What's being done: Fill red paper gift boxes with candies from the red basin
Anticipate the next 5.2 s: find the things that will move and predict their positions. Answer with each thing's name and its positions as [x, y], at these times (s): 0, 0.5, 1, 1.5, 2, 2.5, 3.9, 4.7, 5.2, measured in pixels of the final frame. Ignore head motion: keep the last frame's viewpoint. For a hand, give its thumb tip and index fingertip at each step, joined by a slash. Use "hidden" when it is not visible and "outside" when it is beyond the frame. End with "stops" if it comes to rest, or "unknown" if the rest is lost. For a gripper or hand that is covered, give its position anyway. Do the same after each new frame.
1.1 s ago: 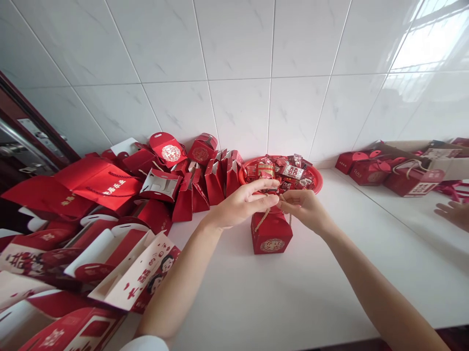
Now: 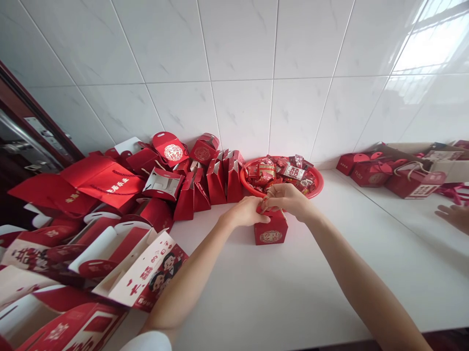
red gift box with gold cord handles: [270, 227] [271, 228] [272, 228] [273, 231] [274, 226] [279, 235] [280, 236] [352, 213] [383, 203]
left hand: [269, 220]/[264, 217] [275, 223]/[264, 219] [277, 224]/[268, 216] [277, 231]/[271, 216] [274, 213]/[273, 212] [273, 230]/[271, 224] [279, 230]/[280, 226] [303, 221]/[270, 219] outside/[322, 333]
right hand: [263, 205]/[272, 202] [263, 207]/[267, 203] [264, 204]/[270, 202] [263, 202]/[272, 199] [266, 193]/[279, 194] [272, 213]/[276, 208] [267, 210]/[280, 213] [361, 174]/[367, 184] [399, 174]/[401, 179]

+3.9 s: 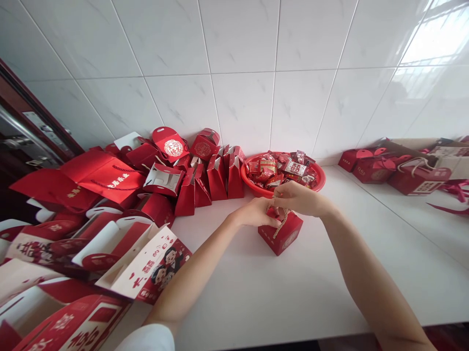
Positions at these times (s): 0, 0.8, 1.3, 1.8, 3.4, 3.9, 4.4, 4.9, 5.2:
red gift box with gold cord handles: [281, 231] [354, 209] [385, 199] [389, 193] [396, 179] stops
red gift box with rounded flaps and red cord: [163, 180] [163, 180] [163, 180] [163, 180] [159, 182] [161, 157] [267, 225] [266, 227] [266, 230]
left hand: [280, 226]/[280, 221] [304, 217]/[271, 214] outside/[321, 326] outside/[322, 324] unknown
right hand: [268, 206]/[281, 209] [364, 169]/[370, 179] [403, 170]/[404, 175] [401, 166]/[401, 172] [177, 191]/[172, 196] [194, 132]/[194, 138] [291, 209]/[290, 209] [292, 216]/[290, 217] [293, 216]/[290, 217]

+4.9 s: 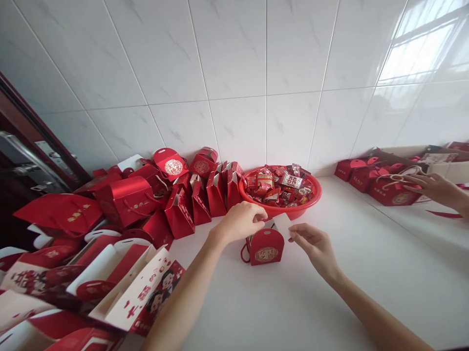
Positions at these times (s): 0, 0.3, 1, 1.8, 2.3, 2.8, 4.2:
left hand: [262, 222]/[266, 224] [267, 236]/[265, 232] [266, 260]/[266, 224] [274, 228]/[273, 213] [267, 205]/[268, 205] [274, 186]/[275, 186] [276, 199]/[280, 194]
right hand: [291, 231]/[290, 232] [291, 231]/[290, 232] [283, 233]/[283, 236] [298, 194]/[294, 193] [285, 198]/[283, 194] [285, 180]/[287, 181] [289, 179]/[297, 184]

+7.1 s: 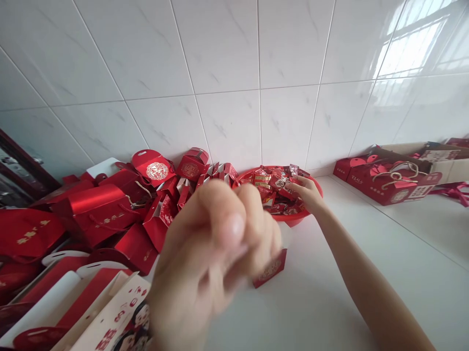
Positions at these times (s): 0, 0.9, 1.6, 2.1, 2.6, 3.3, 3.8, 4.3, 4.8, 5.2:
left hand: [259, 210]/[261, 247] [276, 198]/[274, 201] [253, 177]/[256, 181] [255, 207]/[258, 201] [261, 195]/[264, 193] [257, 189]/[263, 187] [253, 186]/[260, 191] [259, 198]/[261, 199] [259, 183]/[260, 188] [268, 200]/[271, 191]

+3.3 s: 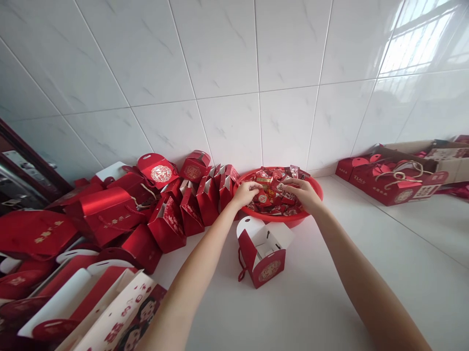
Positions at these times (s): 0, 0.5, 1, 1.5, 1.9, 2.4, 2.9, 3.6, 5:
red and white candy packet: [285, 187] [288, 189] [290, 189] [288, 190] [288, 190] [289, 190] [289, 188] [286, 187] [297, 186]
left hand: [257, 191]/[263, 188] [253, 188]/[260, 193] [259, 199]/[261, 201] [259, 184]/[260, 189] [268, 201]/[272, 193] [266, 184]/[267, 185] [267, 187]/[271, 184] [267, 192]/[268, 184] [267, 213]/[266, 204]
right hand: [280, 186]/[281, 185] [282, 181]/[286, 185] [284, 179]/[289, 184] [282, 181]/[284, 184] [282, 180]/[283, 183] [284, 179]/[285, 181] [280, 182]/[283, 187] [279, 188]/[284, 188] [289, 178]/[295, 180]

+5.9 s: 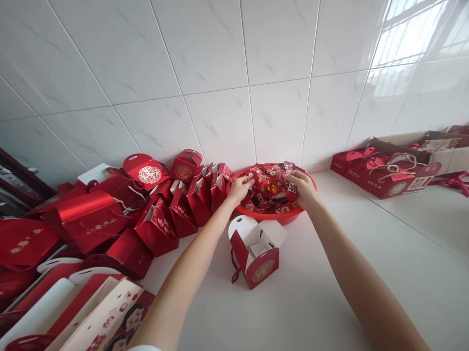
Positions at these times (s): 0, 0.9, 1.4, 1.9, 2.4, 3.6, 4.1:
red and white candy packet: [289, 183] [289, 184] [290, 184] [292, 189] [284, 216] [264, 208] [255, 253]
small red candy packet with gold print: hidden hidden [260, 196] [256, 197] [244, 204] [233, 215] [234, 216]
left hand: [256, 179]/[258, 182] [254, 202]/[267, 200] [260, 192]/[259, 196] [259, 200]/[262, 196] [240, 197]/[250, 192] [229, 202]/[239, 201] [230, 203]/[238, 199]
right hand: [282, 175]/[288, 177] [282, 176]/[286, 177] [281, 175]/[285, 176] [283, 178]/[286, 179] [267, 207]/[273, 204] [256, 199]/[256, 197] [249, 225]/[243, 222]

